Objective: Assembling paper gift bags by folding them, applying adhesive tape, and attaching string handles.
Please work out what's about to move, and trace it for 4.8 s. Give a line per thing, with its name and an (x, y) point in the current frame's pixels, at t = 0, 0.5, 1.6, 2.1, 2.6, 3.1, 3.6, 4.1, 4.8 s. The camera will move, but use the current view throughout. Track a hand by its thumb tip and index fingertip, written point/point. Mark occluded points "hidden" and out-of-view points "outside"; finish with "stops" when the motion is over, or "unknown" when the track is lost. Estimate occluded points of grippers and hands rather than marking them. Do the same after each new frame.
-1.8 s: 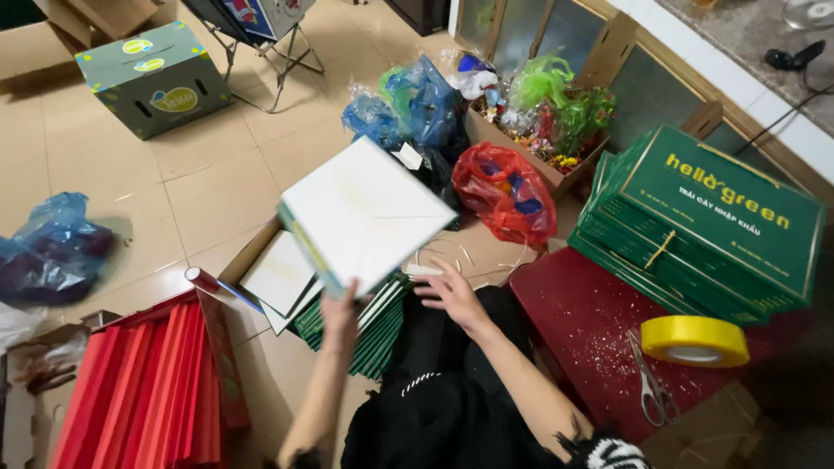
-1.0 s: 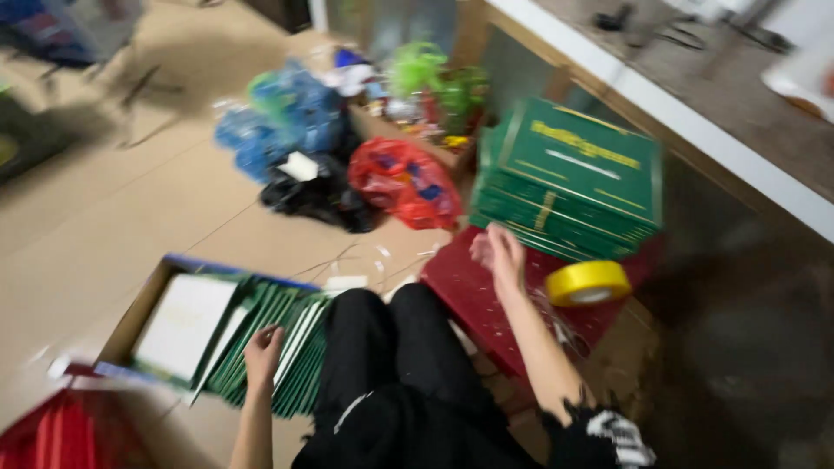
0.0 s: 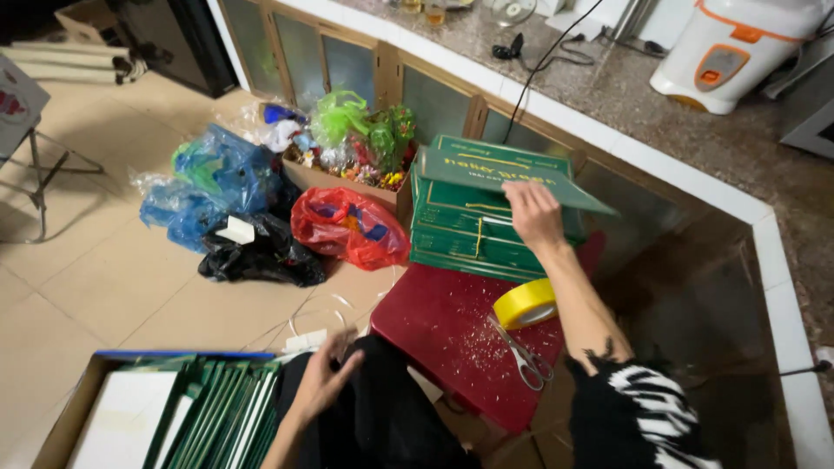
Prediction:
green and white paper bag: hidden (375, 299) (378, 377) stops
yellow tape roll: (526, 305) (526, 305) (526, 305) (541, 295) (538, 294) (571, 270) (534, 280) (544, 279) (534, 280)
scissors: (523, 357) hidden (521, 348) (517, 359) (563, 328) (568, 310) (568, 324) (554, 343) (501, 334)
left hand: (360, 358)/(354, 334) (293, 325)/(283, 339) (489, 321)/(487, 295) (510, 318)/(503, 300) (511, 316)/(494, 295) (411, 332)/(402, 294) (412, 315)/(400, 282) (417, 309)/(403, 277) (399, 333)/(394, 298)
right hand: (510, 190)/(506, 186) (372, 219)/(361, 212) (529, 366)/(532, 344) (527, 383)/(518, 353) (564, 341)/(565, 325) (566, 322)/(570, 310) (566, 336)/(572, 322) (555, 359)/(557, 351) (498, 340)/(492, 347)

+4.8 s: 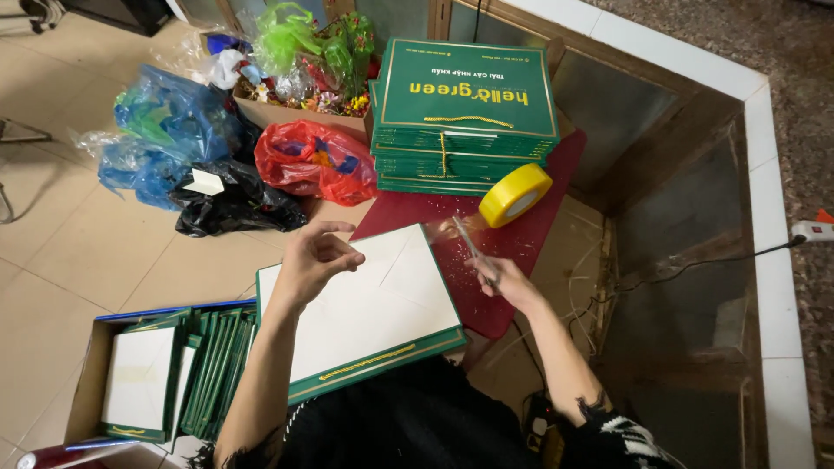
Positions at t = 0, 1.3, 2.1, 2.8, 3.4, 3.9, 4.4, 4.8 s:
green and white paper bag: (360, 310) (360, 310) (360, 310) (347, 302) (243, 318) (356, 331) (359, 320) (306, 288)
left hand: (362, 261)/(353, 227) (295, 278)/(283, 261) (294, 302)/(286, 304) (288, 299)/(268, 301) (180, 383)/(185, 391) (255, 335)/(245, 324) (276, 315)/(262, 307) (194, 347)/(205, 346)
right hand: (471, 258)/(467, 266) (395, 269)/(388, 262) (402, 272)/(404, 262) (363, 300)/(363, 269) (410, 269)/(406, 253) (421, 240)/(416, 230) (407, 246)/(420, 210) (415, 239)/(409, 239)

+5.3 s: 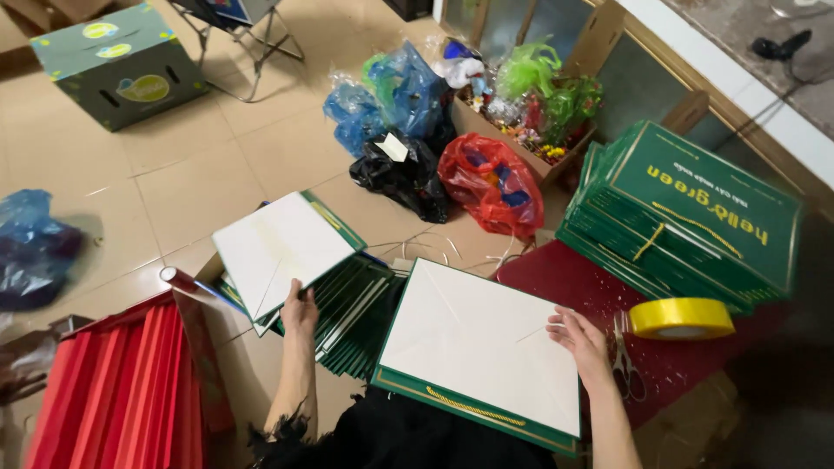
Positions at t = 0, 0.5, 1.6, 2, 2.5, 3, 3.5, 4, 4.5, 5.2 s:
green and white paper bag: (480, 352) (496, 341) stops
yellow tape roll: (680, 319) (680, 319) (693, 314) (680, 310) (700, 307) (676, 301) (700, 303) (696, 307) (678, 301) (678, 301)
scissors: (624, 365) hidden (628, 369) (687, 354) (682, 349) (641, 361) (646, 351) (659, 338) (623, 328) (616, 335)
left hand: (294, 282)/(296, 279) (384, 258)/(376, 249) (649, 321)/(632, 315) (641, 314)/(625, 314) (563, 270)/(551, 270) (581, 265)/(573, 261) (589, 261)/(578, 258) (595, 264)/(585, 260) (589, 268)/(580, 263) (581, 246)/(577, 231)
right hand: (566, 317)/(555, 309) (605, 320)/(599, 313) (625, 392)/(622, 364) (676, 365)/(686, 351) (669, 357)/(678, 350) (658, 378)/(603, 362) (667, 362)/(612, 353) (674, 346)/(627, 345) (612, 348)/(621, 328) (605, 353)/(621, 345)

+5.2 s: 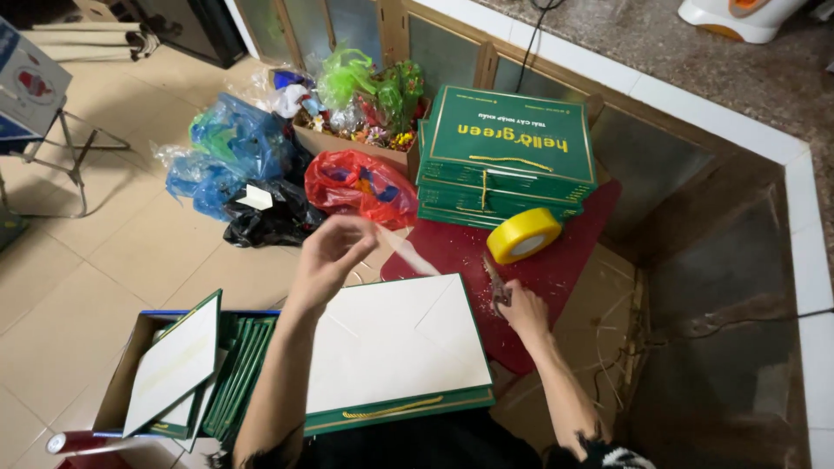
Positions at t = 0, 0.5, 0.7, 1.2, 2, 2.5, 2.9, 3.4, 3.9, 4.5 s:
green and white paper bag: (394, 349) (394, 349) (394, 349) (394, 349) (384, 335) (376, 323) (181, 292) (160, 363) stops
left hand: (381, 241)/(376, 228) (383, 260)/(381, 244) (337, 262)/(363, 249) (336, 318)/(330, 317) (308, 331)/(298, 335) (289, 333)/(280, 334) (199, 362)/(200, 351) (260, 346)/(266, 337) (351, 294)/(349, 291) (341, 299)/(344, 300)
right hand: (497, 303)/(507, 290) (401, 333)/(427, 254) (397, 305)/(394, 288) (435, 311)/(439, 315) (315, 361)/(313, 330) (449, 285)/(454, 266) (460, 301)/(463, 280) (461, 300)/(463, 281) (468, 170)/(468, 151) (493, 136)/(498, 138)

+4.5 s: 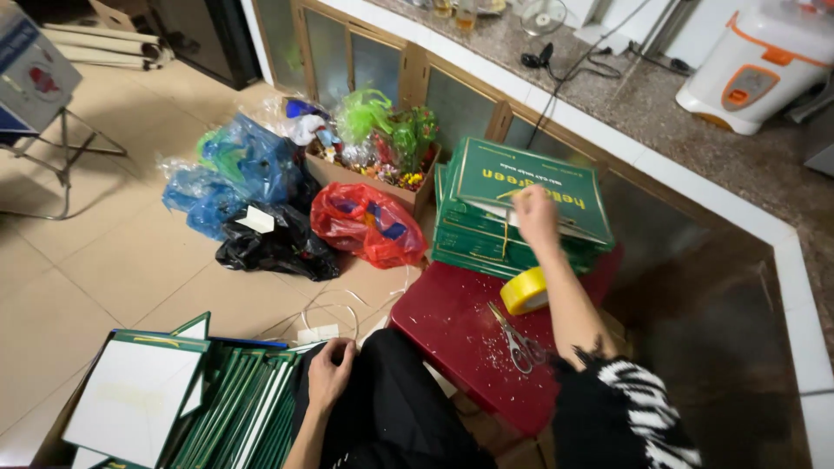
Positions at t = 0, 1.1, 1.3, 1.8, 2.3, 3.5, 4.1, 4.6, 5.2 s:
green and white paper bag: (532, 189) (529, 188) (522, 191) (375, 295) (362, 337) (371, 337) (372, 333) (368, 337) (367, 337)
left hand: (351, 347)/(353, 348) (355, 349)/(355, 349) (354, 351)/(356, 350) (319, 344)/(282, 323) (344, 412)/(336, 386) (354, 415)/(335, 392) (336, 410)/(339, 378) (336, 415)/(314, 379) (338, 414)/(333, 385)
right hand: (516, 196)/(520, 199) (518, 214)/(511, 206) (516, 207)/(504, 192) (378, 344)/(360, 337) (378, 363)/(365, 346) (356, 399)/(351, 383) (368, 368)/(361, 364) (349, 389)/(347, 389) (338, 397)/(340, 396)

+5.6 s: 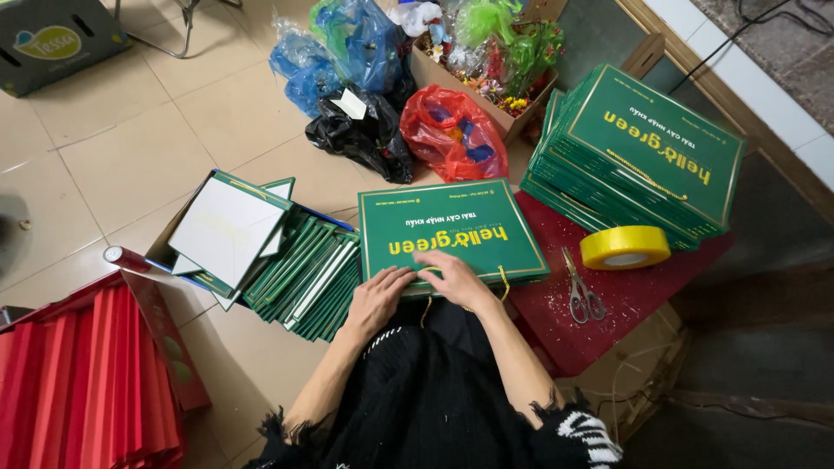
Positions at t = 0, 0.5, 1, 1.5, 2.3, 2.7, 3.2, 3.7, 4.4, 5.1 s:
green and white paper bag: (451, 234) (449, 231) (449, 232) (445, 233) (476, 222) (492, 246) (461, 196) (457, 283) (456, 292) (456, 292)
left hand: (401, 285)/(416, 274) (409, 285)/(415, 279) (406, 287)/(415, 274) (404, 300)/(415, 284) (396, 249)/(404, 243) (385, 251)/(396, 247) (411, 301)/(408, 293) (356, 261)/(354, 230) (412, 294)/(405, 255) (583, 234)/(565, 217)
right hand: (423, 271)/(412, 258) (417, 289)/(423, 288) (428, 281)/(433, 284) (424, 278)/(430, 282) (552, 213)/(555, 200) (573, 263)/(598, 211) (544, 232)/(544, 208) (503, 219)/(500, 210) (618, 259)/(648, 217) (611, 272)/(663, 266)

